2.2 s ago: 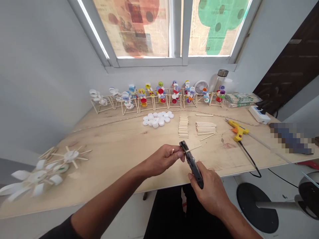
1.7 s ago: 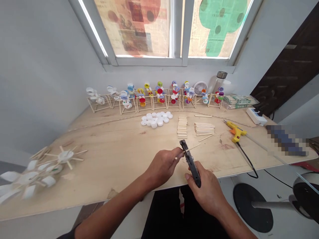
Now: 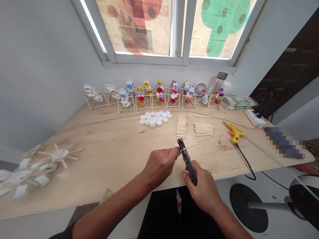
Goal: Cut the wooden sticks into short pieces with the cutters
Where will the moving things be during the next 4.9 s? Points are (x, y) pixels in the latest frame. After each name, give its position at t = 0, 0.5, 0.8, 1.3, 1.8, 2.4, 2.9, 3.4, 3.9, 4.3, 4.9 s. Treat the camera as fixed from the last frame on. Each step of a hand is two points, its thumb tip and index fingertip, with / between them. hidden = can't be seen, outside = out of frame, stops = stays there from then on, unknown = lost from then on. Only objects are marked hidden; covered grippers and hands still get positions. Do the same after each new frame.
black cutters: (187, 161) (189, 164) (188, 165) (190, 164) (190, 166) (190, 164) (190, 163) (191, 164) (191, 159) (191, 160) (192, 157)
left hand: (177, 155)/(178, 156) (182, 155)/(182, 165) (182, 155)/(181, 166) (178, 157)/(180, 161) (181, 155)/(180, 166) (181, 156)/(183, 162) (183, 154)/(183, 163) (184, 155)/(184, 164) (182, 153)/(183, 157) (186, 150)/(185, 163) (182, 150)/(182, 153)
right hand: (186, 173)/(187, 174) (187, 176)/(187, 174) (186, 175)/(189, 177) (187, 175)/(191, 177) (187, 176)/(189, 178) (188, 175)/(190, 175) (189, 174)/(192, 176) (190, 175)/(191, 174) (191, 171)/(193, 172) (191, 172)/(192, 171) (191, 168)/(192, 168)

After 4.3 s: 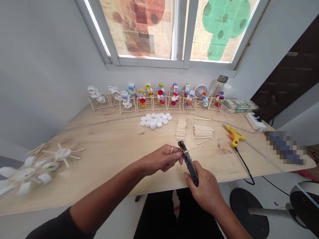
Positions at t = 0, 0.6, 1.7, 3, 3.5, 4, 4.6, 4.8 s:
black cutters: (189, 163) (190, 160) (189, 154) (185, 154) (182, 153) (183, 159) (180, 165) (183, 165)
thin wooden stick: (186, 151) (189, 146) (186, 144) (182, 142) (168, 137) hidden hidden hidden
left hand: (184, 153)/(182, 165) (180, 153)/(181, 156) (183, 145)/(182, 154) (176, 146)/(177, 149) (169, 136)/(168, 141) (182, 139)/(182, 144) (180, 128)/(179, 131) (179, 128)/(180, 130)
right hand: (188, 175)/(189, 174) (188, 170)/(190, 171) (186, 166)/(187, 165) (184, 162)/(186, 166) (183, 161)/(185, 165) (182, 163)/(185, 166) (185, 177)/(186, 176) (189, 177)/(189, 176)

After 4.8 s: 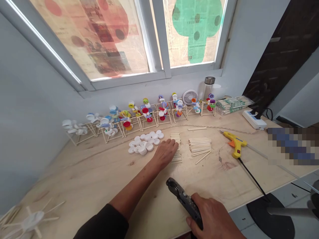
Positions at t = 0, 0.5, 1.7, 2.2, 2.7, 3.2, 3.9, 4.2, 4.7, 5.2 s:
black cutters: (184, 200) (205, 186) (231, 181) (249, 207) (234, 209) (226, 199) (221, 189) (226, 190) (220, 186) (205, 200)
thin wooden stick: hidden hidden (196, 207) outside hidden hidden hidden (190, 230) hidden hidden
thin wooden stick: (203, 157) (203, 157) (209, 188) (211, 205) (205, 199) (199, 195) (200, 187) (201, 185) (190, 175) (189, 168)
left hand: (173, 149)/(175, 151) (176, 153)/(177, 153) (212, 213)/(206, 216) (212, 238)/(215, 228) outside (207, 228)/outside (201, 213)/(202, 230) (200, 217)/(199, 220) (191, 205)/(190, 211) (181, 196)/(179, 202)
right hand: (193, 219)/(194, 214) (204, 202)/(202, 198) (214, 190)/(215, 182) (228, 220)/(227, 208) (215, 223)/(215, 210) (208, 214)/(207, 198) (202, 204)/(204, 188) (205, 201)/(207, 187) (204, 200)/(205, 186) (202, 229)/(198, 214)

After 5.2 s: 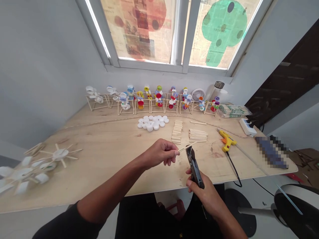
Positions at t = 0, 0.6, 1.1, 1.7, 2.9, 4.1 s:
black cutters: (195, 167) (192, 162) (191, 161) (191, 160) (190, 160) (185, 158)
thin wooden stick: hidden (185, 150) (184, 149) (183, 149) (183, 148) (163, 150)
thin wooden stick: (186, 147) (191, 148) (190, 147) (189, 147) (190, 146) (176, 148)
left hand: (181, 154)/(178, 159) (185, 153)/(180, 158) (183, 152)/(180, 156) (183, 151)/(180, 155) (183, 150)/(180, 154) (166, 147)/(164, 148)
right hand: (189, 181)/(187, 175) (186, 175)/(184, 170) (185, 171)/(184, 168) (184, 170)/(182, 168) (185, 170)/(185, 170) (181, 168)/(182, 171)

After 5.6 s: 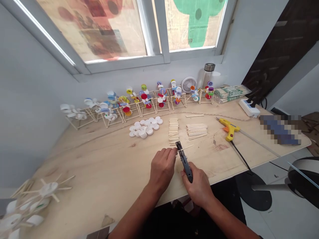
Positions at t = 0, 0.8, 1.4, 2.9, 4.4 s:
left hand: (175, 155)/(177, 152) (175, 159)/(175, 155) (172, 155)/(175, 156) (175, 156)/(175, 161) (174, 157)/(174, 160)

